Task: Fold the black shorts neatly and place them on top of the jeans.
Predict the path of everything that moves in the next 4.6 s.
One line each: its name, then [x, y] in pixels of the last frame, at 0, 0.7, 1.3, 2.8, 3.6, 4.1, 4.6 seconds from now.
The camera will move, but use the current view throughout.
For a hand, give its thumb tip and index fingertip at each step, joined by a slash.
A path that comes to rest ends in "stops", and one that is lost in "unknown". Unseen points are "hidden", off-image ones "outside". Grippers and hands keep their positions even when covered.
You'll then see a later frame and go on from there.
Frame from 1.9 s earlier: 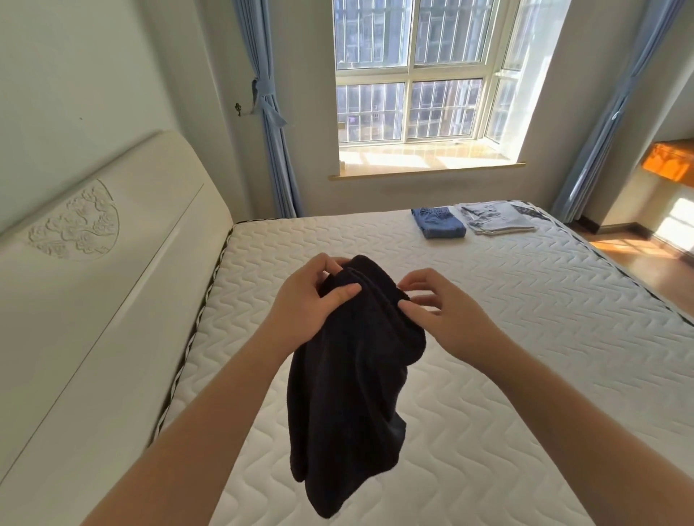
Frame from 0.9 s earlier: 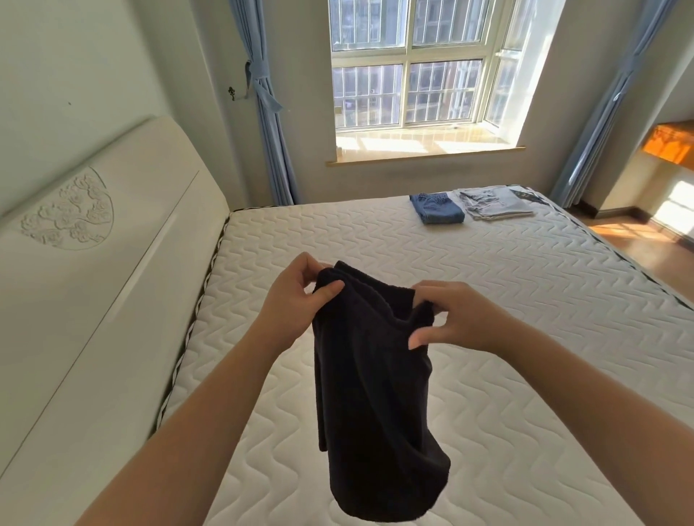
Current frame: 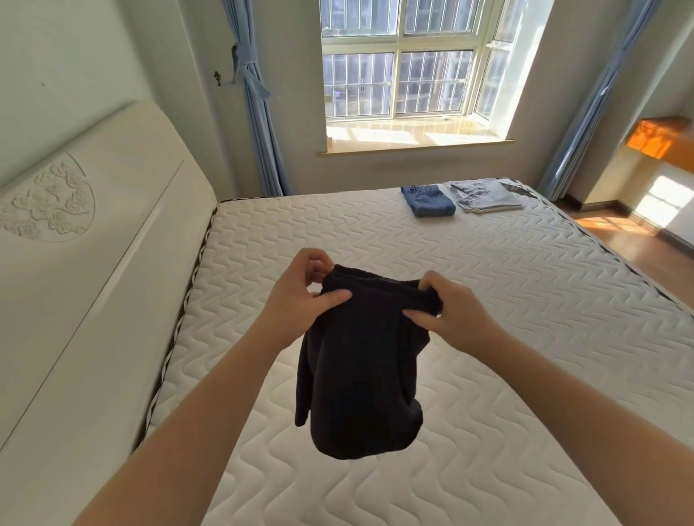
black shorts: [364, 360] [399, 361] [408, 365] [431, 354] [496, 450] [438, 482] [355, 465]
left hand: [351, 291]/[336, 264] [394, 335]/[395, 265] [429, 315]/[425, 300] [399, 309]/[402, 289] [406, 467]/[398, 449] [365, 521]/[354, 507] [271, 490]/[258, 497]
right hand: [404, 313]/[421, 300] [391, 305]/[408, 261] [457, 351]/[447, 356] [506, 375]/[491, 367] [586, 432]/[572, 419] [503, 425]/[497, 424] [381, 388]/[375, 388]

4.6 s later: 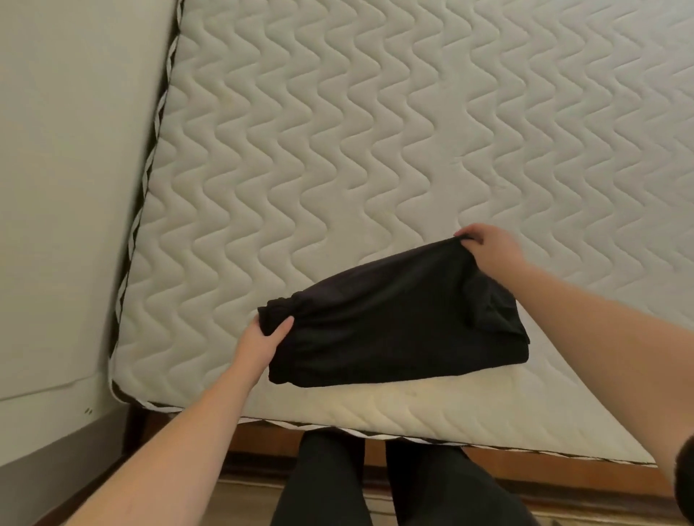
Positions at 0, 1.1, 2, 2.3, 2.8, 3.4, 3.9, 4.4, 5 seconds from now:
black shorts: [399, 320] [390, 304] [399, 307] [401, 306] [402, 302] [405, 298] [397, 305] [387, 310] [368, 316]
left hand: [292, 316]/[277, 312] [396, 255]/[402, 237] [415, 223]/[417, 218] [415, 217]/[416, 217] [415, 222]/[417, 213] [414, 212]/[417, 210] [412, 223]/[405, 221] [420, 266]/[425, 251] [415, 336]/[418, 309]
right hand: [464, 240]/[453, 237] [487, 270]/[492, 271] [481, 245]/[491, 238] [499, 250]/[499, 253] [497, 252]/[504, 245] [505, 248]/[515, 238] [462, 253]/[467, 235] [494, 270]/[470, 244] [504, 307]/[491, 276]

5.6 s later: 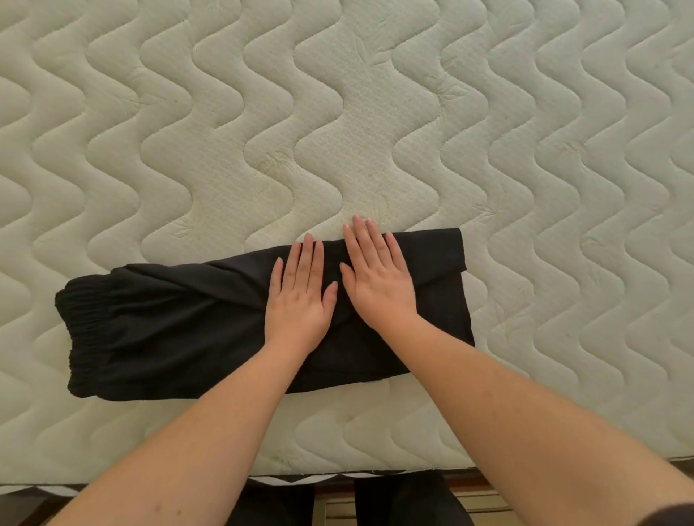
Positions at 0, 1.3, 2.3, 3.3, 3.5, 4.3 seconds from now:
black shorts: [266, 320] [266, 320] [262, 315] [313, 309] [287, 310] [229, 304]
left hand: [329, 283]/[309, 245] [189, 284]/[165, 241] [347, 322]/[345, 274] [374, 328]/[381, 287] [358, 301]/[371, 279] [95, 254]/[147, 256]
right hand: [347, 264]/[354, 225] [263, 284]/[285, 241] [425, 264]/[449, 277] [485, 283]/[481, 254] [424, 292]/[421, 246] [122, 300]/[121, 247]

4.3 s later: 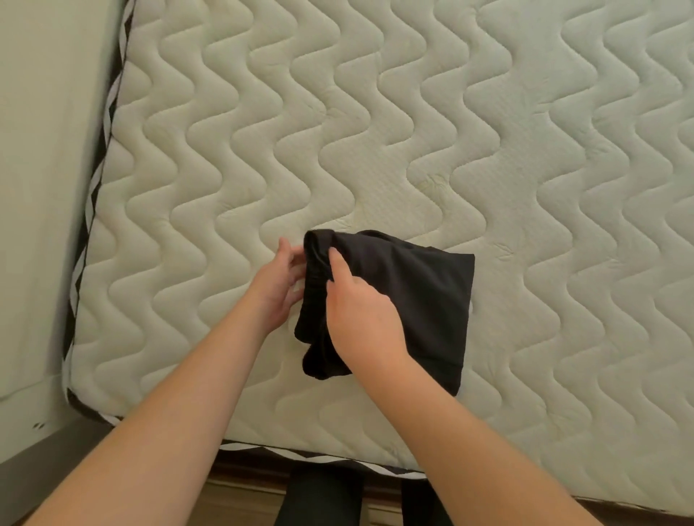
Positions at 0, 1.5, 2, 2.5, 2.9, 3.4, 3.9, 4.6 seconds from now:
black shorts: [399, 302] [461, 261] [461, 263] [455, 260] [456, 266] [471, 264] [464, 260] [464, 260]
left hand: [283, 238]/[319, 247] [373, 302]/[409, 278] [416, 249]/[378, 237] [404, 228]/[393, 230] [409, 244]/[386, 240] [426, 240]/[406, 203] [449, 252]/[440, 215] [446, 239]/[435, 199]
right hand: [328, 283]/[336, 238] [554, 310]/[538, 280] [484, 306]/[470, 318] [477, 296]/[487, 285] [528, 301]/[503, 301] [563, 313]/[556, 326] [469, 238]/[484, 204] [533, 241]/[570, 215]

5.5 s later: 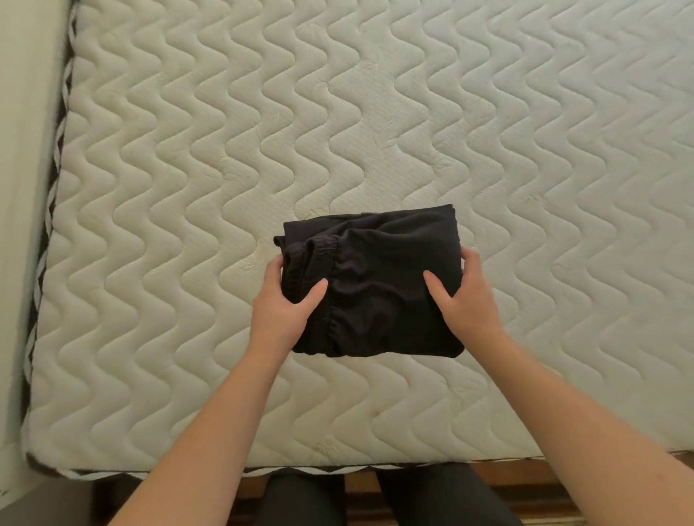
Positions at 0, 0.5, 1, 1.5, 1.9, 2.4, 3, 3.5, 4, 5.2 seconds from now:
black shorts: [372, 284] [529, 488] outside outside outside outside outside outside outside outside
left hand: [326, 278]/[295, 253] [381, 399]/[303, 312] outside unknown
right hand: [424, 273]/[447, 249] [672, 476]/outside outside outside outside outside outside outside outside outside

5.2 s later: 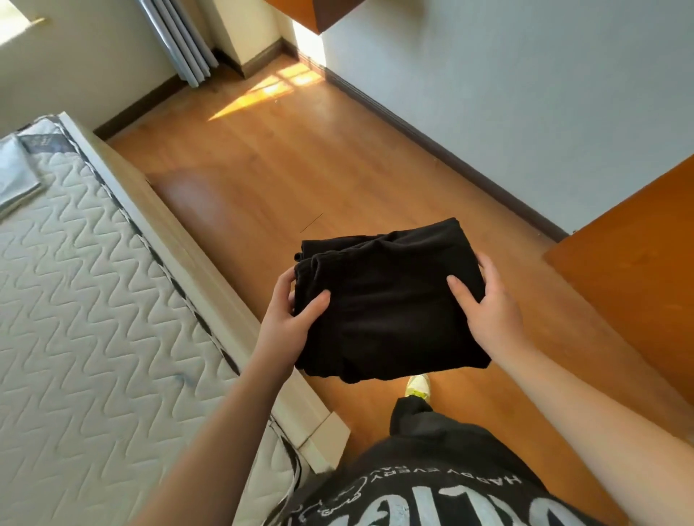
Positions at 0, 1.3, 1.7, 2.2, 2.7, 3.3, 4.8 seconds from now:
black shorts: [388, 304] [189, 116] [153, 43] [56, 31] [10, 6] outside outside
left hand: [330, 293]/[312, 267] [134, 116]/[120, 118] [105, 46]/[88, 44] [15, 44]/outside outside outside outside
right hand: [449, 275]/[471, 250] [217, 79]/[217, 64] [176, 9]/[177, 2] outside outside outside outside

